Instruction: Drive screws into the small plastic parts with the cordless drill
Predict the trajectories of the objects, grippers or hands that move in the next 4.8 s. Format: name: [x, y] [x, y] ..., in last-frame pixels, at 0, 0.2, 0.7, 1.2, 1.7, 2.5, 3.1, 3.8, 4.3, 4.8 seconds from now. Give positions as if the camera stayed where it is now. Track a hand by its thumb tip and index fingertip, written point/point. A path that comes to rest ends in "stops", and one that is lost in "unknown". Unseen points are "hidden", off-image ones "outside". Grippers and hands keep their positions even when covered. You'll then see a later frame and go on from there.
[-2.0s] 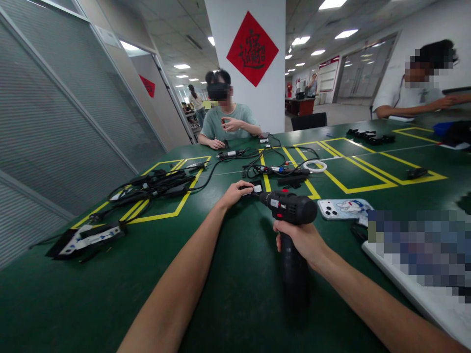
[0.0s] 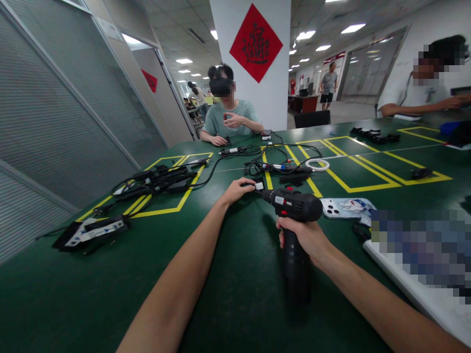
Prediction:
black cordless drill: [295, 226] [296, 226] [296, 226] [295, 226] [296, 226] [296, 226] [297, 227] [296, 227] [296, 228] [272, 245]
right hand: [279, 221]/[279, 227] [280, 220]/[278, 225] [280, 221]/[279, 227] [279, 220]/[278, 226] [280, 222]/[278, 227] [281, 222]/[280, 227] [281, 222]/[279, 226] [282, 222]/[279, 226] [279, 221]/[275, 224] [277, 259]/[276, 213]

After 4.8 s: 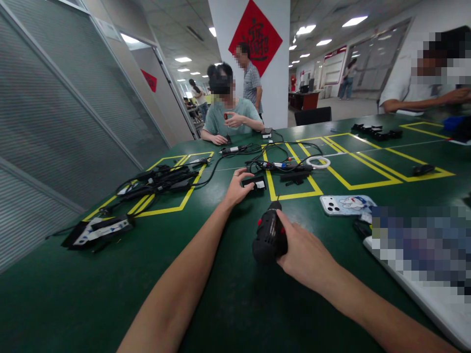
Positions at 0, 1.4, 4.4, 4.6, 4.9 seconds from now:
black cordless drill: [274, 242] [280, 262] stops
black plastic part with white label: [254, 183] [255, 187] hidden hidden [111, 276]
right hand: [278, 255]/[277, 211] [285, 188]/[280, 189] [277, 194]/[272, 197] stops

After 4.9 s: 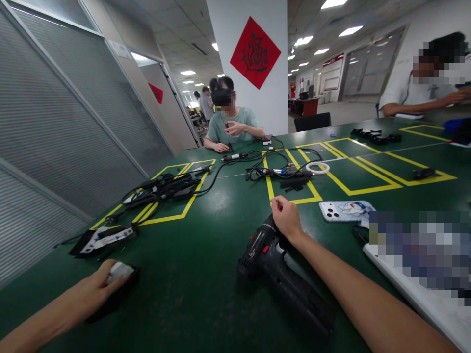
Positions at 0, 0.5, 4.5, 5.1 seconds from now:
black cordless drill: [279, 270] [279, 270] [279, 270] [263, 251]
black plastic part with white label: [115, 284] [128, 273] [166, 257] [253, 196]
left hand: [132, 265]/[124, 263] [159, 263]/[140, 234] [170, 258]/[170, 247] [258, 198]/[256, 188]
right hand: [275, 201]/[271, 204] [274, 200]/[263, 194] [274, 204]/[271, 201] [269, 276]/[267, 228]

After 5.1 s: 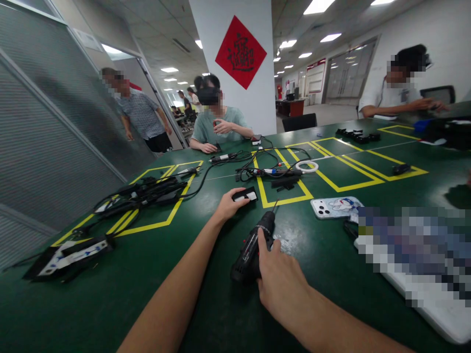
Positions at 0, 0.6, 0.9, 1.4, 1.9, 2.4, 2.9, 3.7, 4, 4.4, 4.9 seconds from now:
black cordless drill: [258, 255] [287, 237] [288, 238] [292, 242] [293, 240] [292, 242] [292, 243] [283, 244] [277, 245] [286, 240] [286, 242]
right hand: [265, 281]/[260, 230] [269, 229]/[267, 233] [270, 234]/[266, 236] [273, 234]/[270, 235] [277, 233]/[270, 234] [274, 236]/[271, 238] [273, 237]/[269, 242] [265, 242]/[261, 238] [259, 243]/[258, 237] [270, 238]/[266, 239] [269, 238]/[265, 240]

